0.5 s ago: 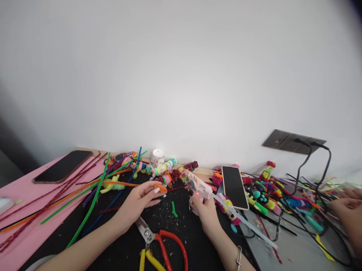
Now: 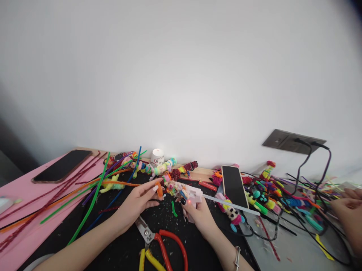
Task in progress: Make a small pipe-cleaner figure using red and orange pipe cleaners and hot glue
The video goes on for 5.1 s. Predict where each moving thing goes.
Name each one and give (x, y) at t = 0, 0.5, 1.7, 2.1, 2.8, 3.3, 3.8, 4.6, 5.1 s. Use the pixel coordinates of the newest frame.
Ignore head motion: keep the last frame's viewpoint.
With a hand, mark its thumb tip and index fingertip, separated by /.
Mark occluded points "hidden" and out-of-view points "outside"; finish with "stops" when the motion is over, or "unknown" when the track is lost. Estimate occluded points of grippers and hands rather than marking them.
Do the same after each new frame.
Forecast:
pink hot glue gun: (188, 193) (187, 195) (186, 195) (186, 194) (195, 186) (196, 183) (197, 183) (193, 190) (200, 193)
small orange pipe-cleaner figure: (159, 191) (160, 189) (160, 191) (161, 191) (159, 187) (159, 187) (158, 186) (153, 182) (153, 180)
dark red pipe cleaner: (110, 211) (110, 211) (110, 211) (110, 211) (110, 211) (110, 211) (110, 211) (110, 211) (177, 183)
left hand: (160, 187)/(163, 178) (162, 190)/(164, 180) (164, 192)/(161, 188) (163, 192)/(161, 187) (159, 189)/(158, 184) (162, 191)/(160, 185) (159, 190)/(159, 184) (156, 184)/(154, 179) (155, 184)/(152, 179)
right hand: (182, 200)/(183, 199) (180, 202)/(180, 201) (181, 201)/(184, 209) (181, 201)/(184, 211) (193, 194)/(190, 187) (198, 192)/(198, 180) (200, 191)/(201, 180) (189, 197)/(185, 186) (161, 195)/(156, 192)

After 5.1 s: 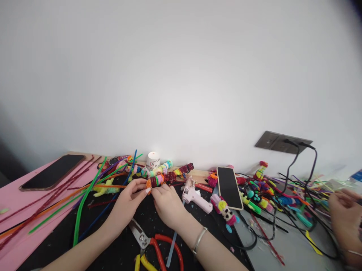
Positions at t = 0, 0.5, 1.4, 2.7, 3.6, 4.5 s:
small orange pipe-cleaner figure: (149, 184) (137, 175) (153, 189) (157, 194) (162, 203) (163, 205)
dark red pipe cleaner: (173, 185) (169, 176) (226, 192) (177, 199) (173, 206) (171, 205)
left hand: (151, 187)/(148, 182) (140, 179)/(136, 173) (153, 191)/(152, 185) (159, 195)/(157, 189) (164, 207)/(164, 201) (165, 209)/(165, 202)
right hand: (157, 198)/(152, 195) (161, 179)/(154, 179) (226, 167)/(220, 160) (184, 198)/(180, 207) (176, 208)/(170, 215) (177, 206)/(171, 216)

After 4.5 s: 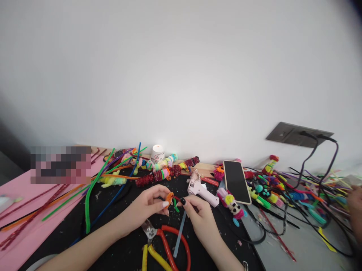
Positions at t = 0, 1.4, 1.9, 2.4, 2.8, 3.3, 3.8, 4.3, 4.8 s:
right hand: (183, 200)/(178, 209) (188, 198)/(187, 206) (187, 200)/(181, 205) (188, 199)/(183, 204) (185, 201)/(180, 208) (184, 203)/(181, 211) (184, 204)/(182, 213) (182, 205)/(180, 215) (181, 205)/(178, 215)

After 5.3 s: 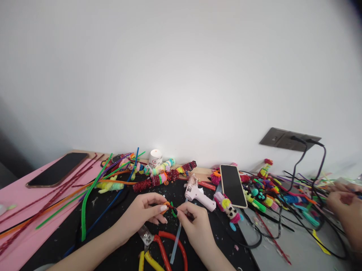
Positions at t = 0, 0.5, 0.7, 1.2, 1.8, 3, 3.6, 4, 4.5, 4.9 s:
small orange pipe-cleaner figure: (166, 208) (165, 208) (165, 208) (164, 212) (163, 218) (157, 249) (157, 256) (158, 252) stops
dark red pipe cleaner: (176, 210) (176, 210) (176, 210) (175, 211) (174, 214) (168, 237) (167, 243) (167, 241) (226, 247) (227, 248)
left hand: (170, 206)/(167, 204) (170, 206)/(166, 205) (169, 206)/(166, 206) (169, 207)/(166, 207) (167, 211)/(164, 211) (161, 243)/(163, 245) (157, 251)/(162, 238) (158, 245)/(162, 233) (160, 243)/(162, 231) (160, 242)/(161, 228)
right hand: (178, 210)/(175, 219) (178, 210)/(175, 220) (178, 211)/(175, 220) (177, 212)/(173, 220) (177, 215)/(172, 221) (165, 233)/(164, 234) (162, 243)/(166, 239) (165, 244)/(169, 240) stops

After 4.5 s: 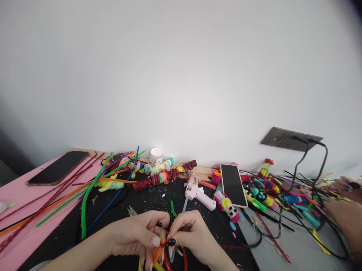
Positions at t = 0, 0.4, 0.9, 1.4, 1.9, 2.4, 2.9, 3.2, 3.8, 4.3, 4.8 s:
small orange pipe-cleaner figure: (158, 251) (158, 250) (158, 252) (159, 252) (161, 234) (168, 206) (167, 216) (169, 216) (169, 216) (170, 216) (167, 212)
dark red pipe cleaner: (226, 247) (227, 248) (229, 248) (229, 248) (230, 250) (177, 206) (221, 245) stops
left hand: (160, 242)/(162, 229) (160, 241)/(161, 227) (161, 243)/(161, 229) (161, 244)/(162, 229) (165, 224)/(163, 220) (169, 206)/(167, 197) (160, 218)/(168, 216) (161, 218)/(168, 218) (160, 217)/(169, 217) (161, 218)/(169, 217) (166, 215)/(169, 211)
right hand: (167, 243)/(170, 238) (167, 242)/(168, 239) (167, 241)/(168, 239) (166, 243)/(168, 239) (167, 227)/(170, 228) (176, 209)/(178, 211) (177, 217)/(173, 223) stops

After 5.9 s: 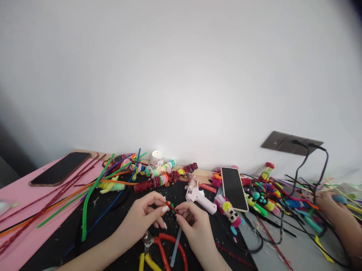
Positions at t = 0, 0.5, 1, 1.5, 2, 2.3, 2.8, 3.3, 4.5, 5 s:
small orange pipe-cleaner figure: (167, 205) (162, 197) (162, 198) (162, 196) (161, 196) (161, 198) (165, 202) (165, 202) (151, 184) (150, 181)
dark red pipe cleaner: (218, 246) (179, 205) (177, 207) (175, 209) (174, 209) (175, 209) (175, 210) (175, 210) (160, 225) (117, 222)
left hand: (168, 205)/(166, 204) (162, 197)/(161, 196) (162, 199)/(161, 196) (161, 199)/(160, 195) (161, 198)/(160, 195) (159, 200)/(161, 197) (157, 206)/(164, 204) (157, 205)/(164, 204) (151, 186)/(152, 185) (153, 182)/(151, 181)
right hand: (179, 215)/(175, 213) (183, 210)/(178, 211) (182, 212)/(177, 216) (179, 213)/(176, 219) (179, 216)/(175, 220) (179, 215)/(175, 218) (180, 214)/(175, 217) (180, 214)/(175, 218) (170, 233)/(156, 224) (200, 203)/(195, 186)

